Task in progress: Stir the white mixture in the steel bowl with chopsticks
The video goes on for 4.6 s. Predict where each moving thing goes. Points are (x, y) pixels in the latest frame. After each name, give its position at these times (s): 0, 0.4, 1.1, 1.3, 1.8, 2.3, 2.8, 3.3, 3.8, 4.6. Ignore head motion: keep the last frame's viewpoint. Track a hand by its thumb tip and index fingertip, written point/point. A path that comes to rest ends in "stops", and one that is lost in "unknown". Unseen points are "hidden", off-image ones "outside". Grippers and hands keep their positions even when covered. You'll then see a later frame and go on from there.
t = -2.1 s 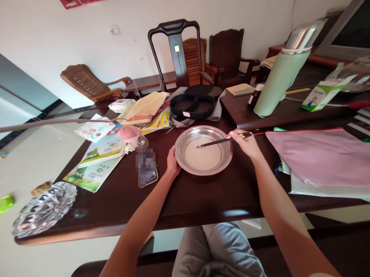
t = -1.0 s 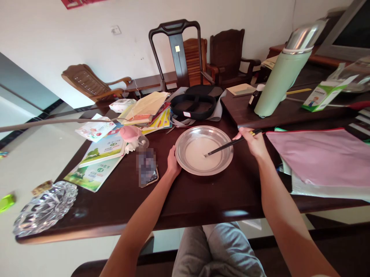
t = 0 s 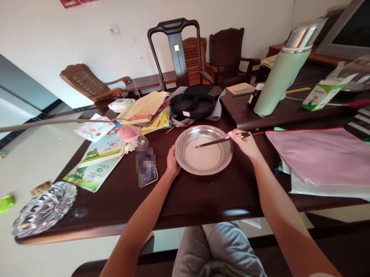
pair of black chopsticks: (223, 140) (223, 143) (234, 141) (223, 142) (228, 138) (233, 137) (234, 139) (232, 142) (227, 143) (231, 143)
right hand: (229, 131)/(227, 139) (228, 133)/(227, 141) (240, 125)/(237, 137) (228, 133)/(226, 140) (232, 129)/(230, 137) (238, 126)/(234, 136) (239, 126)/(235, 137) (237, 128)/(234, 139) (231, 131)/(229, 141) (236, 127)/(234, 139)

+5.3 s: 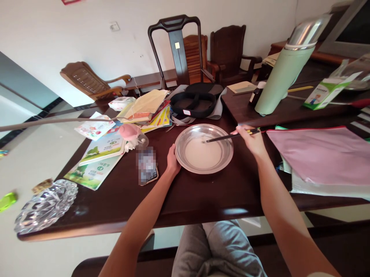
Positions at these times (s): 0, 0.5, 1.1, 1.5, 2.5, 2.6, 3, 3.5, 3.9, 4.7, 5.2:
pair of black chopsticks: (232, 136) (235, 138) (224, 142) (226, 141) (228, 137) (235, 138) (234, 136) (236, 139) (236, 139) (236, 137) (234, 141)
right hand: (236, 126)/(234, 135) (240, 124)/(237, 135) (229, 132)/(228, 140) (231, 130)/(229, 139) (232, 128)/(230, 136) (240, 124)/(236, 135) (239, 124)/(235, 135) (241, 123)/(237, 135) (241, 123)/(237, 136) (242, 123)/(238, 134) (240, 124)/(237, 137)

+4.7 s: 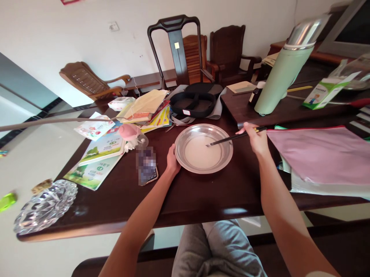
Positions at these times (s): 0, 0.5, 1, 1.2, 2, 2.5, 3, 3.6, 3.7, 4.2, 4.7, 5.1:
pair of black chopsticks: (236, 137) (234, 141) (228, 142) (230, 136) (225, 138) (232, 136) (234, 140) (223, 140) (228, 136) (234, 137) (234, 140) (233, 140)
right hand: (242, 123)/(238, 134) (239, 124)/(237, 137) (233, 129)/(231, 139) (234, 127)/(231, 135) (229, 130)/(228, 137) (237, 125)/(234, 135) (240, 123)/(236, 136) (229, 131)/(227, 139) (233, 128)/(230, 136) (240, 123)/(236, 134) stops

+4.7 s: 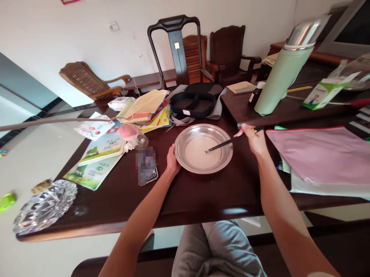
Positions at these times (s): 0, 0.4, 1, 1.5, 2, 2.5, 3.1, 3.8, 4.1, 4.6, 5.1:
pair of black chopsticks: (234, 140) (233, 140) (223, 141) (226, 138) (232, 136) (233, 141) (224, 139) (226, 142) (234, 139) (228, 142) (223, 140)
right hand: (240, 124)/(236, 136) (238, 125)/(235, 136) (229, 131)/(227, 139) (231, 129)/(229, 136) (237, 124)/(233, 135) (238, 125)/(235, 137) (230, 131)/(228, 138) (231, 129)/(230, 140) (239, 124)/(236, 136) (233, 128)/(230, 139) (229, 131)/(227, 139)

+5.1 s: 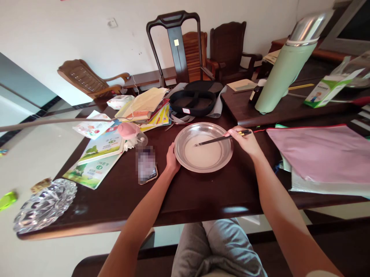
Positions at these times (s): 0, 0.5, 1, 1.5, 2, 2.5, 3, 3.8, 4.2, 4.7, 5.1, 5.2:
pair of black chopsticks: (223, 138) (229, 135) (235, 136) (231, 141) (223, 141) (226, 136) (234, 136) (232, 135) (231, 135) (234, 139) (235, 138) (228, 141)
right hand: (229, 130)/(227, 137) (235, 126)/(232, 134) (240, 122)/(236, 134) (236, 125)/(233, 137) (229, 131)/(227, 139) (231, 128)/(230, 136) (240, 123)/(236, 134) (238, 124)/(234, 134) (236, 125)/(233, 134) (239, 123)/(236, 135) (238, 124)/(235, 135) (233, 127)/(231, 138)

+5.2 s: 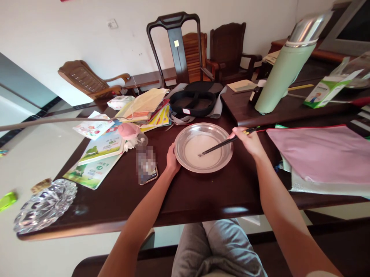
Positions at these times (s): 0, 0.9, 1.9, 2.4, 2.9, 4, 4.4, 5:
pair of black chopsticks: (228, 142) (224, 141) (234, 137) (233, 140) (226, 142) (233, 140) (234, 139) (223, 140)
right hand: (233, 127)/(231, 138) (229, 130)/(228, 139) (240, 123)/(235, 134) (238, 124)/(234, 136) (231, 129)/(229, 139) (239, 123)/(236, 136) (239, 123)/(236, 136) (228, 131)/(227, 139)

